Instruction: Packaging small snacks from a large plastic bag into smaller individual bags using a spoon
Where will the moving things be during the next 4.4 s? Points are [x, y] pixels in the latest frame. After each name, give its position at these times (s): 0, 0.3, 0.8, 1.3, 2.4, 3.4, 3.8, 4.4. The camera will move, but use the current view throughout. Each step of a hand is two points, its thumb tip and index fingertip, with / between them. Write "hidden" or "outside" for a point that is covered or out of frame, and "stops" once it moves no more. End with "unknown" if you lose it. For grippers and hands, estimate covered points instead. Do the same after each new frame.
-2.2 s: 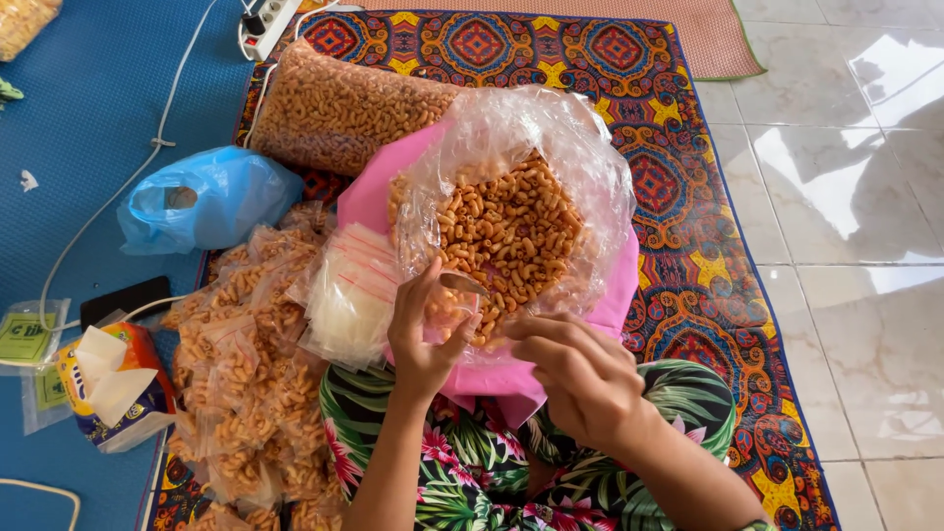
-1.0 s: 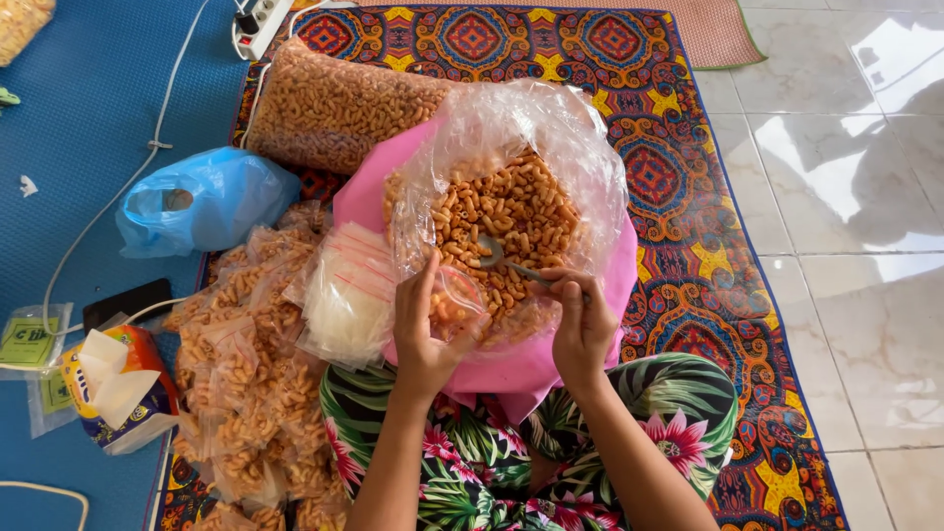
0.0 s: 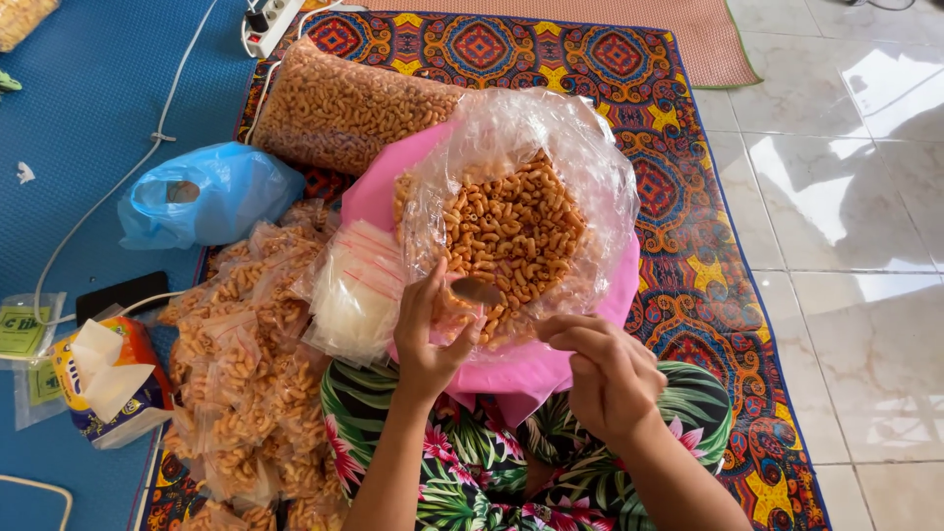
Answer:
metal spoon: [513, 310] [508, 309] [537, 292] [524, 278] [509, 307] [524, 284] [524, 281] [513, 301]
right hand: [571, 342]/[559, 338] [568, 344]/[550, 340] [580, 307]/[563, 316] [578, 298]/[553, 306] [550, 359]/[539, 346] [559, 311]/[541, 314] [584, 309]/[553, 316] [558, 370]/[540, 344]

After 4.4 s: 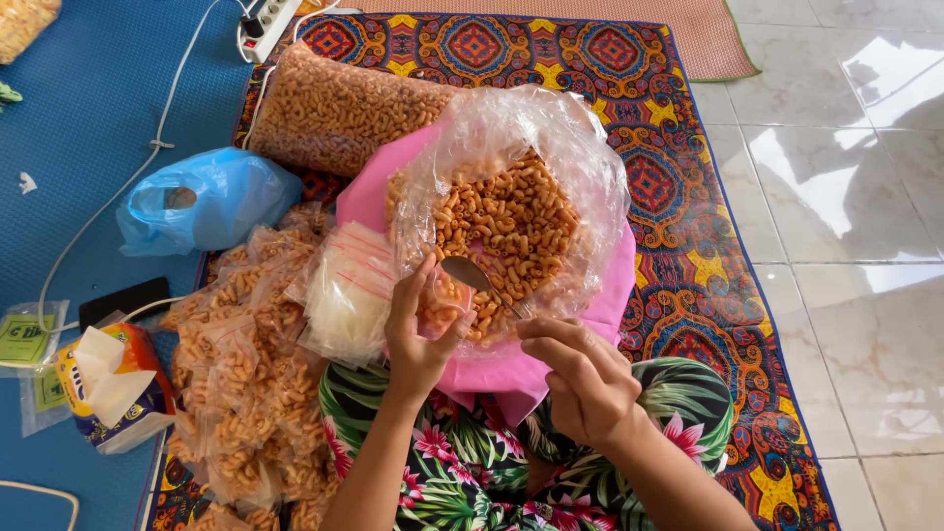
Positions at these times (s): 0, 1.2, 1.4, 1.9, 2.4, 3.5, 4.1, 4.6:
small clear zip bag: [445, 305] [521, 360] [519, 362] [514, 367] [515, 388] [193, 354] hidden hidden
left hand: [472, 317]/[431, 259] [521, 355]/[534, 342] [513, 343]/[529, 340] [551, 407]/[539, 353] [523, 396]/[515, 376] [221, 338]/[188, 330] [355, 288]/[348, 263] [356, 284]/[350, 280]
right hand: [548, 367]/[530, 342] [555, 353]/[553, 344] [557, 354]/[552, 345] [547, 366]/[550, 358] [553, 394]/[555, 389] [517, 418]/[512, 431] [536, 422]/[529, 436] [548, 421]/[537, 435]

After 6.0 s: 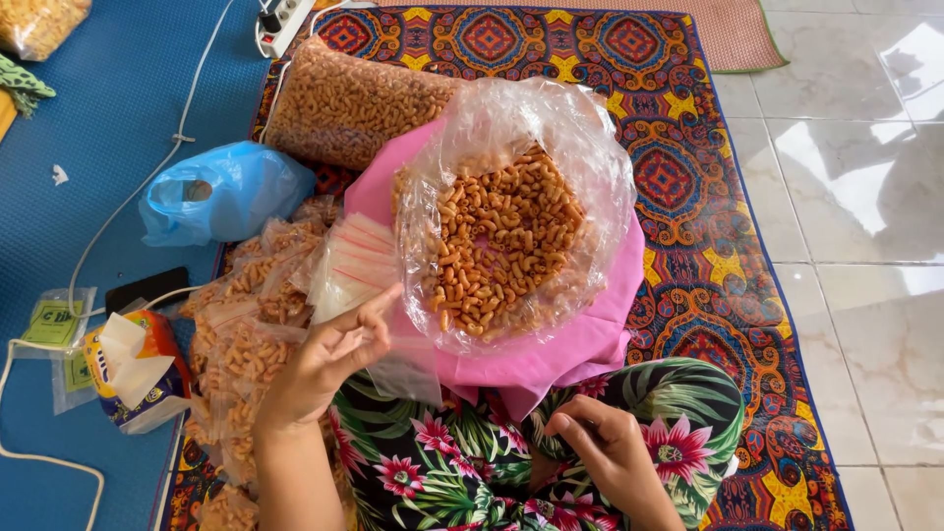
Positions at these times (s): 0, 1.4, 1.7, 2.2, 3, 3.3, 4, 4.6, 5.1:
metal spoon: hidden hidden hidden hidden [629, 380] [580, 317] [506, 225] [531, 243] [551, 273]
small clear zip bag: [401, 358] [519, 371] [526, 392] [514, 457] [489, 401] [471, 388] [426, 268] [451, 284] [451, 306]
left hand: [384, 353]/[381, 354] [523, 401]/[526, 387] [504, 402]/[516, 388] [503, 403]/[516, 409] [509, 428]/[517, 372] [489, 414]/[494, 350] [424, 275]/[429, 231] [468, 297]/[460, 243] [483, 330]/[456, 263]
right hand: [558, 421]/[550, 438] [546, 390]/[558, 388] [553, 405]/[549, 398] [539, 473]/[545, 465] [521, 460]/[501, 414] [565, 289]/[537, 270] [543, 263]/[519, 253] [544, 294]/[534, 287] [602, 275]/[580, 290]

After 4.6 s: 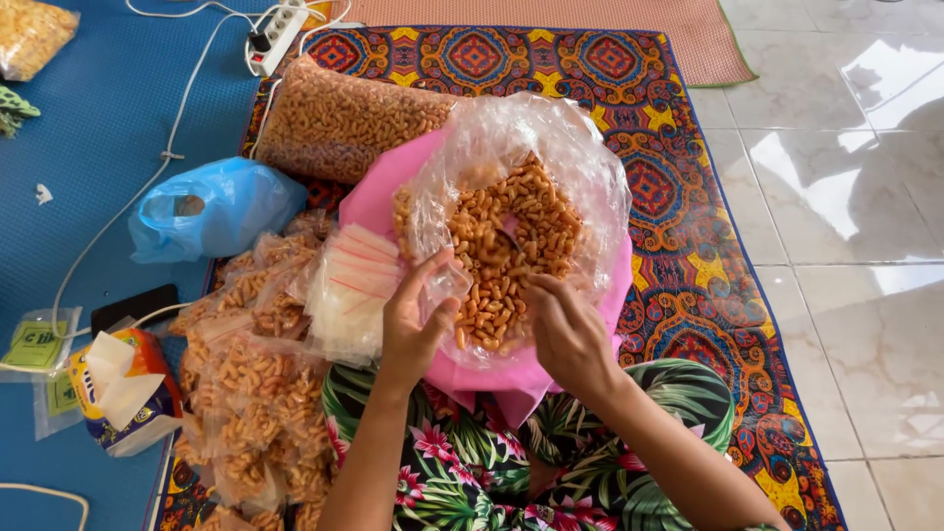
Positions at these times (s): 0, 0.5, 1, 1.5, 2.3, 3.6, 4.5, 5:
metal spoon: [521, 251] [541, 280] [570, 280] [519, 294] [510, 300] [524, 300] [449, 314] [461, 314]
small clear zip bag: [444, 292] [445, 313] [458, 312] [457, 309] [446, 318] [436, 313] [428, 319] [421, 318]
left hand: [462, 304]/[452, 252] [477, 337]/[449, 271] [490, 330]/[462, 267] [484, 322]/[459, 264] [467, 326]/[479, 319] [431, 325]/[441, 326] [433, 316]/[437, 319] [423, 317]/[425, 321]
right hand: [535, 300]/[525, 294] [591, 281]/[570, 296] [662, 256]/[635, 270] [572, 320]/[549, 316] [569, 287]/[550, 298] [594, 299]/[567, 310] [467, 293]/[454, 300] [502, 333]/[481, 329]

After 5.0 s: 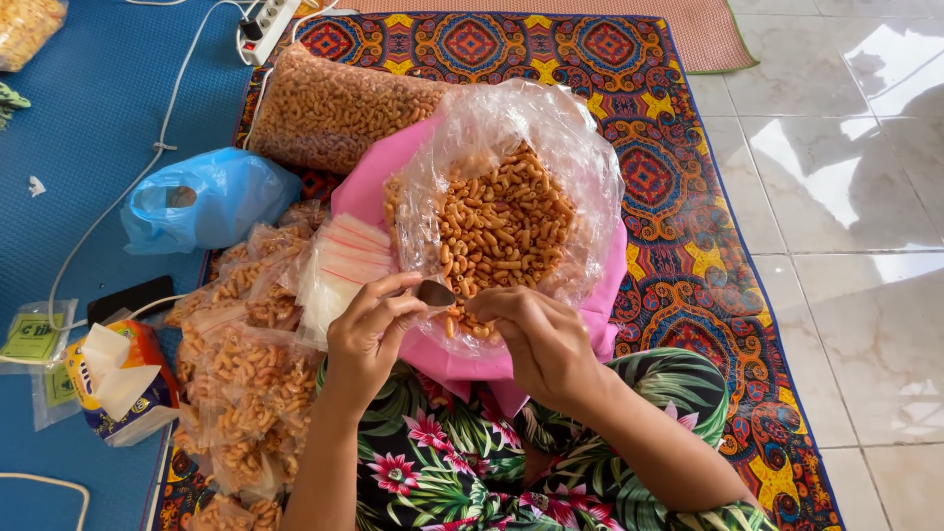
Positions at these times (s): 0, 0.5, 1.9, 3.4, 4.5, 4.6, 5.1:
metal spoon: [460, 301] [527, 303] [440, 297] [545, 321] [511, 276] [511, 277] [516, 282]
right hand: [501, 319]/[480, 315] [594, 282]/[571, 300] [455, 329]/[442, 328] [630, 274]/[598, 288] [566, 294]/[543, 300] [578, 289]/[552, 295] [609, 254]/[574, 261]

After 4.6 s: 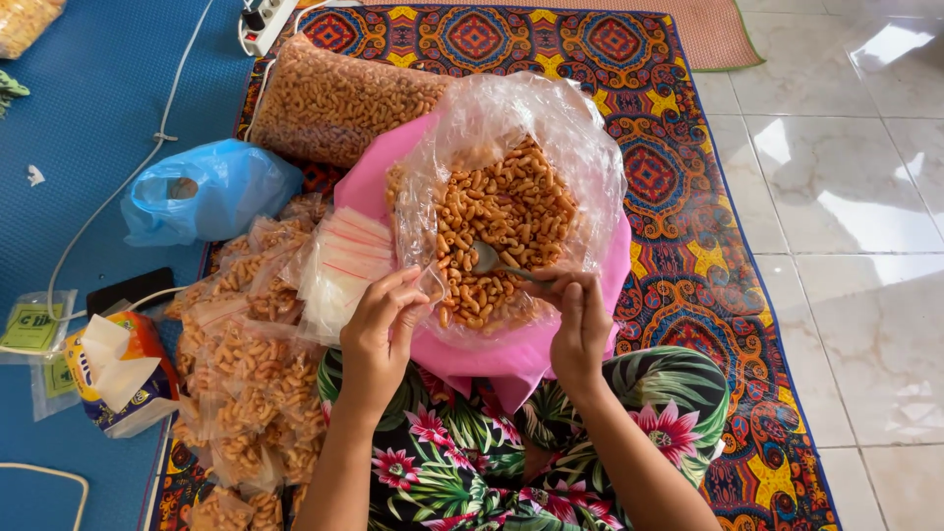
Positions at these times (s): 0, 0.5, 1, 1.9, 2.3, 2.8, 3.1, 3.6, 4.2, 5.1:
metal spoon: [513, 270] [520, 275] [447, 301] [517, 276] [539, 281] [434, 294] [496, 273] [530, 284] [511, 268] [453, 292]
small clear zip bag: [425, 292] [423, 296] [409, 305] [401, 292] [419, 289] [413, 300] [395, 296] [371, 297] [412, 288] [410, 299]
left hand: [420, 299]/[427, 303] [421, 301]/[428, 307] [413, 303]/[418, 309] [404, 298]/[406, 300] [420, 296]/[425, 302] [409, 299]/[414, 304] [386, 296]/[392, 299] [362, 291]/[364, 297] [419, 297]/[422, 302] [414, 301]/[417, 305]
right hand: [580, 283]/[554, 288] [614, 247]/[578, 255] [484, 300]/[457, 293] [591, 293]/[564, 297] [643, 275]/[608, 283] [454, 330]/[441, 322] [581, 301]/[542, 290] [585, 284]/[561, 290] [561, 294]/[541, 296] [492, 279]/[474, 279]

